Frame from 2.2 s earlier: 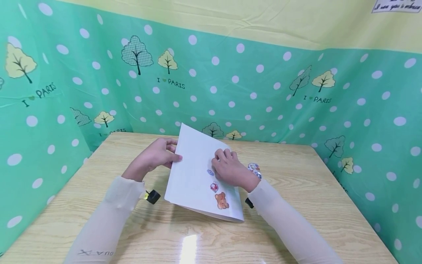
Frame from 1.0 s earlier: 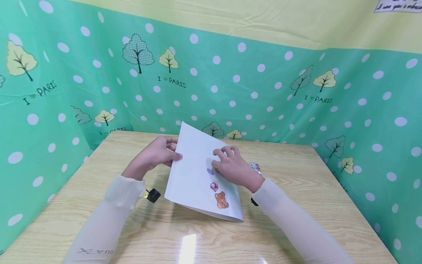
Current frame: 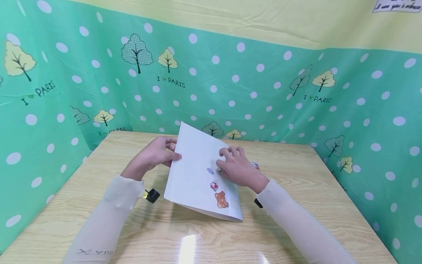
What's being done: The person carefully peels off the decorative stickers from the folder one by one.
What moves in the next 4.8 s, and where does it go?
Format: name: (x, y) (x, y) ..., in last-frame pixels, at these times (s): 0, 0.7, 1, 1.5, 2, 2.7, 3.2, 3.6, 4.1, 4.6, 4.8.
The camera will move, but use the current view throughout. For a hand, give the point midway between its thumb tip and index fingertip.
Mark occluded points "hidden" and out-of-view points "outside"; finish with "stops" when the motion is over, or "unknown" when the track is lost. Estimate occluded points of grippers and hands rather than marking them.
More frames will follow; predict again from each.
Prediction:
small cartoon sticker: (220, 172) (235, 172) (240, 177) stops
right hand: (219, 171) (236, 171) (240, 176) (239, 175) (237, 171) (221, 166) (215, 170) (210, 174) stops

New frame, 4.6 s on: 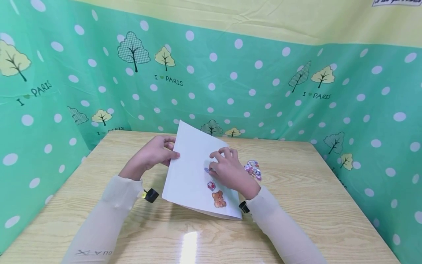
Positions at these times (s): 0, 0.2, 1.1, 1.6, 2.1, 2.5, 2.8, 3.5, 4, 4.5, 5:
small blue oval sticker: (207, 170) (207, 169) (207, 170) (209, 170) (211, 170) (224, 164) (231, 162) hidden hidden hidden hidden
right hand: (208, 173) (208, 172) (203, 173) (204, 175) (209, 170) (221, 164) (228, 163) (241, 172) (241, 171) (236, 167) (225, 171)

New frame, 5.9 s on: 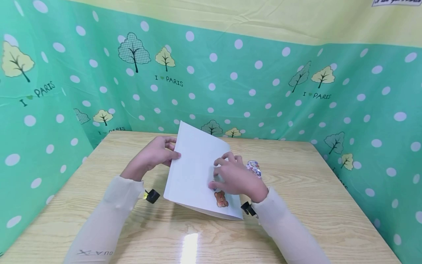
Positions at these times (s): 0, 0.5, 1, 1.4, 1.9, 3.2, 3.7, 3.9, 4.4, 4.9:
right hand: (210, 185) (212, 187) (213, 187) (210, 188) (207, 189) (210, 194) (213, 192) (213, 189) (212, 184) (215, 182)

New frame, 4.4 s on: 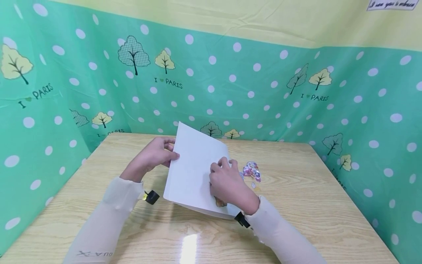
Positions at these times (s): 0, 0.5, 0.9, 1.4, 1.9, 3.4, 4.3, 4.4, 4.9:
round red and white sticker: hidden hidden (215, 180) (227, 171) (241, 166) hidden hidden hidden hidden
right hand: (211, 186) (214, 183) (218, 180) (228, 175) (242, 170) (243, 174) (223, 199) (222, 201) (219, 208)

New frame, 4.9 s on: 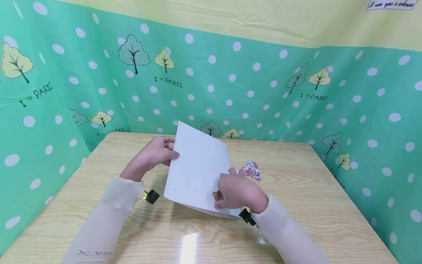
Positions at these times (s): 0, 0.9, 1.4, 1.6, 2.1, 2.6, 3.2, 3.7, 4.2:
brown teddy bear sticker: (218, 197) (214, 197) (216, 194) (217, 193) (223, 185) (231, 172) (242, 163) (246, 168) hidden
right hand: (219, 207) (217, 203) (218, 198) (218, 196) (226, 190) (234, 179) (245, 170) (249, 171) (246, 176)

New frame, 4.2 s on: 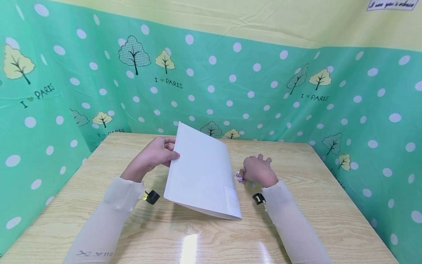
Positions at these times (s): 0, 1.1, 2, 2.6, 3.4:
right hand: (246, 177) (235, 169) (219, 170) (217, 172) unknown

